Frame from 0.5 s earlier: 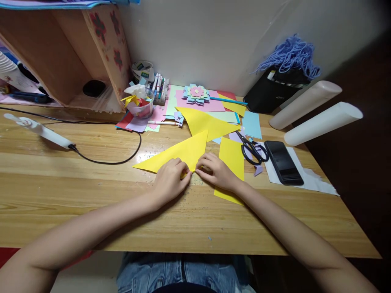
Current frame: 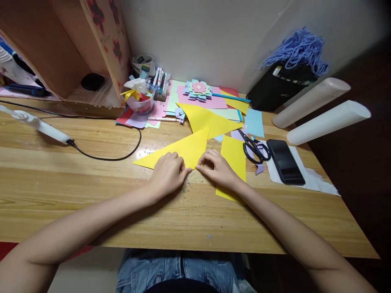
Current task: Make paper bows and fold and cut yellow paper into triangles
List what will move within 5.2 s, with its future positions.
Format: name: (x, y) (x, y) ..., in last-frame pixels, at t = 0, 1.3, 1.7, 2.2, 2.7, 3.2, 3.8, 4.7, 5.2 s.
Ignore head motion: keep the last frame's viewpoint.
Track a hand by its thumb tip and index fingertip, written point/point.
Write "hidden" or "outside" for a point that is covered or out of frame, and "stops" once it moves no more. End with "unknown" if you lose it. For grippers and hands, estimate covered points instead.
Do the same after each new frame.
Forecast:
yellow paper triangle: (181, 150) (182, 149) (181, 148) (182, 150) (181, 149) (196, 195) (190, 181) stops
left hand: (190, 169)/(181, 171) (182, 173)/(184, 167) (191, 172)/(186, 171) (187, 171)/(184, 175) (187, 169)/(185, 172) (203, 156)/(197, 164) (180, 161)/(183, 162) (176, 170)/(177, 162) (175, 159)/(168, 163)
right hand: (198, 166)/(201, 167) (200, 171)/(195, 172) (199, 170)/(195, 171) (197, 170)/(196, 172) (197, 168)/(194, 169) (209, 155)/(208, 158) (193, 159)/(191, 160) (203, 156)/(204, 163) (198, 158)/(201, 159)

